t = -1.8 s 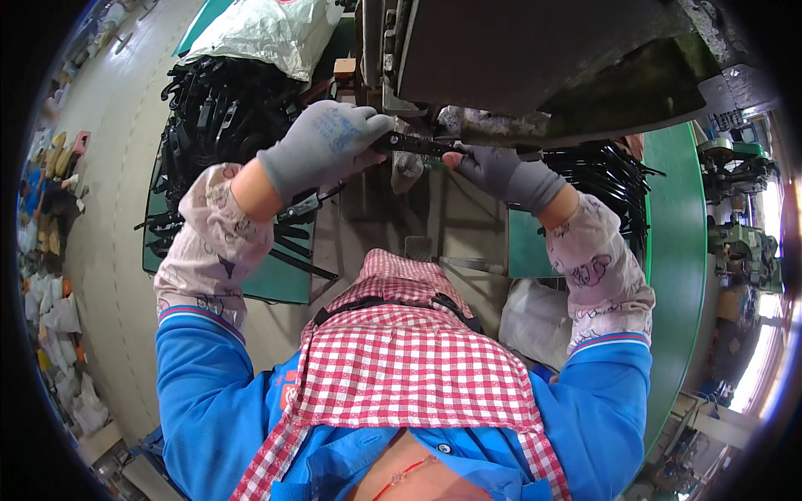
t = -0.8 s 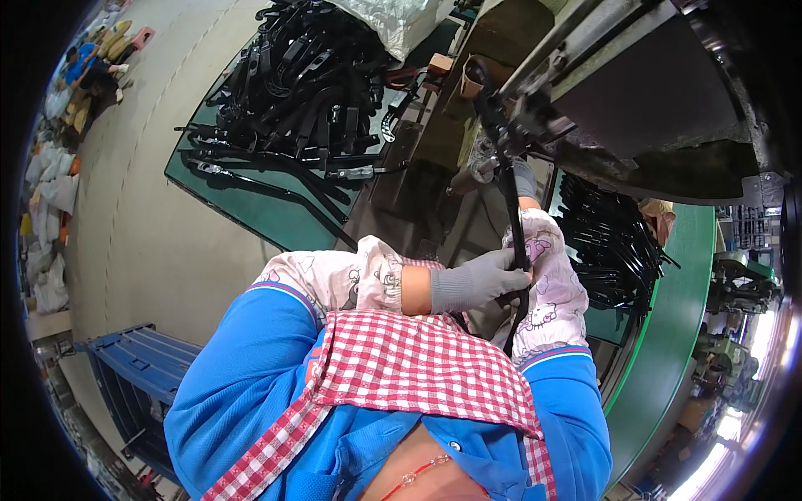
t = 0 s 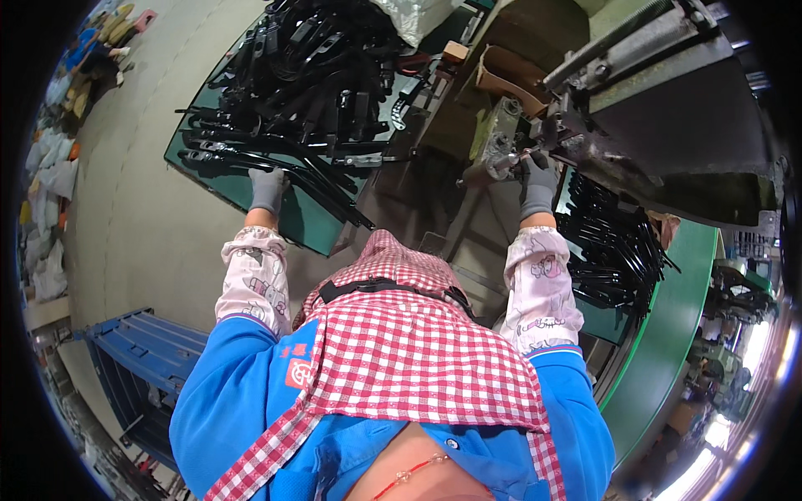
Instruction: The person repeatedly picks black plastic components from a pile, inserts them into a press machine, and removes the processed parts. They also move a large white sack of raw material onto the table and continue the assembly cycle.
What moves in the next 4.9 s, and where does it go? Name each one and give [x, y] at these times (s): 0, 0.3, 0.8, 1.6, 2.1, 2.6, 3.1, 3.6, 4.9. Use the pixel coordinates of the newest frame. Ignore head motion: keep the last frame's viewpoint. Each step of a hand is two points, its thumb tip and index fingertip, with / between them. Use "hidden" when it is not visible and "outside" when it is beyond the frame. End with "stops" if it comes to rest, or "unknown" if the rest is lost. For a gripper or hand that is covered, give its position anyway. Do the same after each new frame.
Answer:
curved black hinged bracket: hidden hidden [374, 141] [498, 268] [495, 253] [443, 192] [477, 124] [474, 111] [192, 159]
bent black tube: hidden hidden hidden [594, 296] [578, 308] [534, 253] [562, 205] [546, 214] [263, 183]
left hand: [279, 170]/[267, 167] [323, 167]/[318, 137] [364, 159]/[365, 139] [483, 257]/[495, 248] [473, 244]/[492, 228] [432, 187]/[440, 170] [464, 115]/[472, 97] [473, 106]/[478, 102] [266, 175]/[262, 175]
right hand: [523, 155]/[524, 152] [525, 161]/[522, 153] [505, 132]/[498, 141] [570, 293]/[573, 283] [556, 308]/[560, 284] [500, 251]/[502, 222] [532, 198]/[540, 171] [518, 190]/[515, 180] [525, 158]/[529, 154]

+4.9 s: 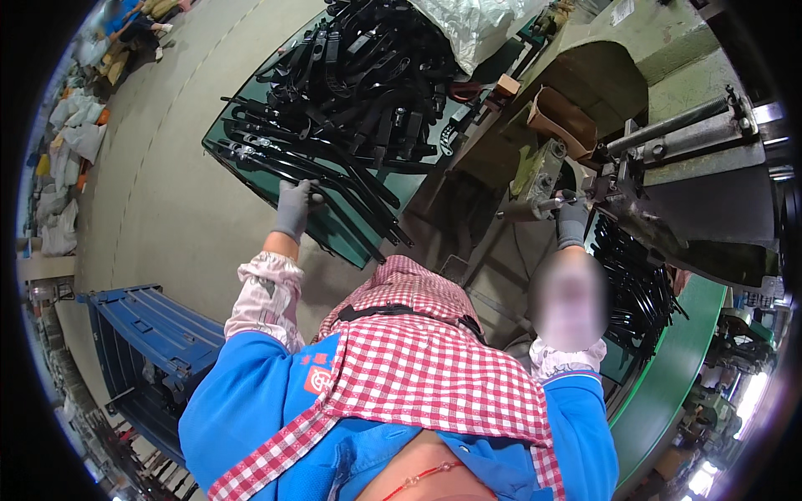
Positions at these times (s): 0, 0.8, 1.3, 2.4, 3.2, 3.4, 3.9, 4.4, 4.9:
curved black hinged bracket: hidden hidden [383, 119] [551, 308] [514, 246] [523, 224] [566, 184] [559, 176] [568, 157]
bent black tube: hidden hidden hidden [618, 348] [577, 280] [577, 267] [605, 241] [586, 249] [552, 264]
left hand: [310, 178]/[304, 177] [361, 140]/[364, 125] [367, 135]/[374, 116] [536, 309]/[546, 290] [491, 254]/[508, 225] [496, 232]/[515, 207] [538, 194]/[554, 173] [528, 187]/[543, 174] [561, 310]/[558, 310]
right hand: [559, 196]/[562, 193] [558, 195]/[563, 190] [576, 261]/[578, 244] [601, 346]/[610, 328] [551, 277]/[560, 257] [550, 264]/[561, 245] [578, 231]/[597, 208] [560, 230]/[553, 240] [545, 188]/[552, 190]

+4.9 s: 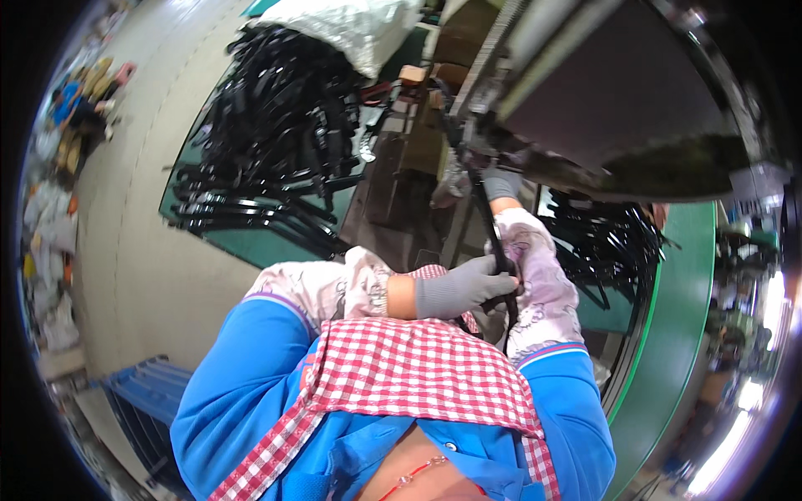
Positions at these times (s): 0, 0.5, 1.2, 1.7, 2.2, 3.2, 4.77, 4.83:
curved black hinged bracket: [451, 125] [251, 129] [196, 191] hidden hidden hidden hidden hidden
bent black tube: [494, 238] [380, 201] [263, 202] hidden hidden hidden hidden hidden
curved black hinged bracket: hidden hidden hidden [323, 165] [460, 276] [427, 244] [455, 135] [453, 131]
bent black tube: hidden hidden hidden hidden [563, 247] [537, 256] [489, 238] [487, 246]
left hand: [516, 283]/[516, 283] [393, 207]/[408, 212] [303, 176]/[321, 160] [330, 179]/[330, 159] [465, 300]/[459, 261] [427, 269]/[433, 226] [444, 156]/[465, 127] [455, 174]/[467, 140]
right hand: [483, 162]/[492, 162] [493, 173]/[496, 164] [495, 182]/[493, 175] [457, 152]/[447, 163] [546, 242]/[557, 229] [521, 267]/[514, 246] [494, 188]/[491, 204] [492, 176]/[491, 182]

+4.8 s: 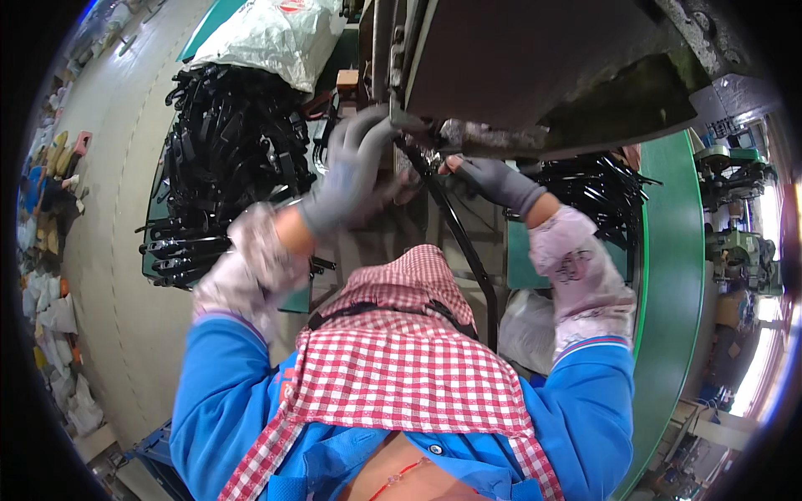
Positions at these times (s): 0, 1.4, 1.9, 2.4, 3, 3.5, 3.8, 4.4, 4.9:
curved black hinged bracket: hidden hidden [300, 134] [376, 244] [477, 298] [480, 291] [452, 283] [367, 242] [373, 197]
bent black tube: hidden hidden hidden hidden [587, 227] [630, 248] [566, 233] [494, 205] [490, 195]
left hand: [404, 170]/[407, 133] [247, 219]/[225, 199] [292, 161]/[299, 148] [376, 259]/[375, 229] [482, 316]/[470, 291] [474, 303]/[474, 275] [446, 290]/[450, 265] [374, 250]/[372, 222] [369, 206]/[378, 173]
right hand: [447, 161]/[448, 167] [446, 149]/[457, 139] [425, 166]/[419, 152] [407, 156]/[409, 141] [572, 222]/[570, 210] [698, 252]/[691, 256] [659, 220]/[647, 224] [612, 201]/[600, 202] [462, 206]/[479, 183]

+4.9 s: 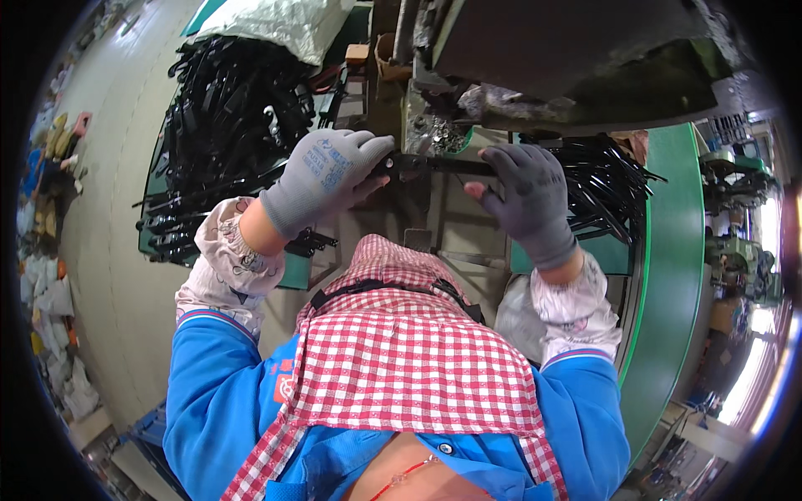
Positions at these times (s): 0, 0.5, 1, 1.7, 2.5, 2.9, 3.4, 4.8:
curved black hinged bracket: [382, 164] [401, 122] [401, 102] [328, 91] [162, 209] hidden hidden hidden
bent black tube: [501, 170] [510, 144] [485, 204] [461, 200] [241, 210] hidden hidden hidden
curved black hinged bracket: hidden hidden hidden hidden hidden [244, 140] [441, 272] [480, 270]
left hand: [376, 177]/[387, 143] [396, 139]/[407, 109] [399, 136]/[410, 94] [492, 246]/[499, 246] [231, 181]/[220, 182] [236, 160]/[226, 141] [459, 280]/[467, 249] [485, 288]/[493, 253]
right hand: [472, 180]/[490, 157] [480, 146]/[500, 135] [463, 140]/[465, 164] [459, 131]/[466, 127] [460, 142]/[457, 131] [432, 135]/[442, 119] [481, 217]/[463, 228] [559, 269]/[556, 247]

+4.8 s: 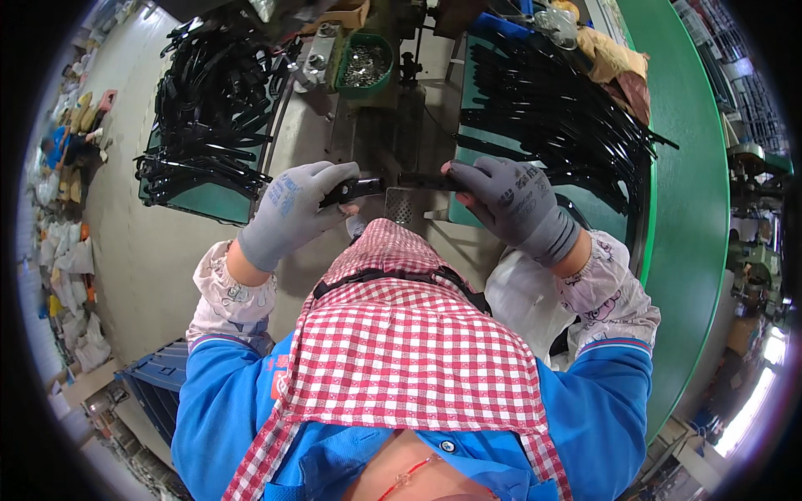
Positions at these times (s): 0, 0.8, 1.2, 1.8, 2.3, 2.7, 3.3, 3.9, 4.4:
curved black hinged bracket: [345, 190] [251, 111] [264, 60] [280, 52] [249, 40] [160, 111] [154, 159] hidden hidden
bent black tube: [501, 190] [369, 102] [388, 71] [404, 119] [369, 125] [261, 129] [216, 160] hidden hidden
curved black hinged bracket: hidden hidden hidden hidden hidden hidden hidden [189, 118] [222, 142]
left hand: [353, 212]/[356, 170] [271, 123]/[273, 88] [284, 80]/[288, 51] [292, 70]/[298, 54] [373, 152]/[385, 158] [241, 120]/[257, 121] [208, 123]/[201, 125] [189, 124]/[182, 119] [223, 151]/[228, 137]
right hand: [456, 200]/[448, 169] [321, 115]/[328, 92] [336, 76]/[344, 55] [338, 70]/[347, 90] [395, 70]/[413, 60] [403, 78]/[410, 74] [372, 69]/[378, 63] [297, 75]/[318, 77] [504, 163]/[514, 159]

